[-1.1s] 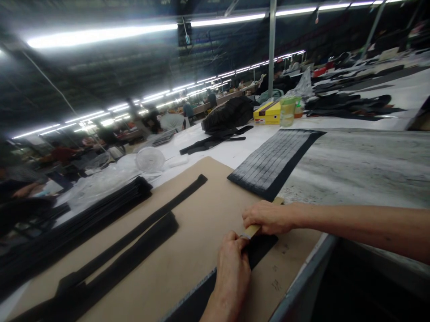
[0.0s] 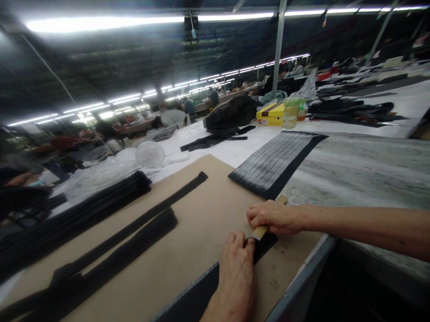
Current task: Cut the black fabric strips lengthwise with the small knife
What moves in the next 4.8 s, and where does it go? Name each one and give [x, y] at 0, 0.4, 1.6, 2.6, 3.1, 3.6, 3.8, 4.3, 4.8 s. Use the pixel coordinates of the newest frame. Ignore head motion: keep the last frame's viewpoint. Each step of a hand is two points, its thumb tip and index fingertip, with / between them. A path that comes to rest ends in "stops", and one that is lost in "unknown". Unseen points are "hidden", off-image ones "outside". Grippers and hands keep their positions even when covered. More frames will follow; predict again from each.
small knife with flat wooden handle: [268, 220] [275, 222] [276, 202] [254, 214] [246, 220] [239, 225] [236, 228] [227, 235] [217, 242]
black fabric strip with grey edge: [210, 288] [205, 293] [202, 295] [177, 321] outside outside outside stops
left hand: [249, 249]/[257, 245] [254, 250]/[255, 242] [254, 248]/[255, 234] [265, 290]/[248, 258] [266, 293]/[242, 263] [258, 296]/[234, 266] [251, 298]/[230, 270] [240, 307]/[222, 279] [231, 314]/[208, 289]
right hand: [265, 229]/[263, 235] [271, 228]/[261, 238] [258, 215]/[254, 217] [244, 242]/[246, 244] [236, 247]/[241, 251] [230, 253]/[235, 256] [226, 256]/[232, 259] [216, 265]/[224, 268] [203, 275]/[214, 277]

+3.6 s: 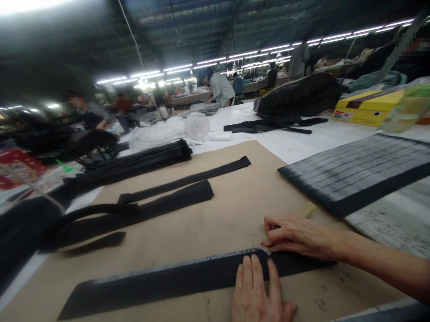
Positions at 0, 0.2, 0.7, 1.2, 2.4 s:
small knife with flat wooden handle: [290, 225] [285, 227] [272, 229] [259, 231] [224, 236]
left hand: [289, 300]/[269, 260] [280, 297]/[263, 262] [265, 298]/[254, 266] [255, 299]/[237, 267] [215, 301]/[199, 275]
right hand: [271, 247]/[274, 253] [267, 248]/[270, 254] [253, 251]/[258, 257] [238, 253]/[246, 259] [200, 261]/[210, 266]

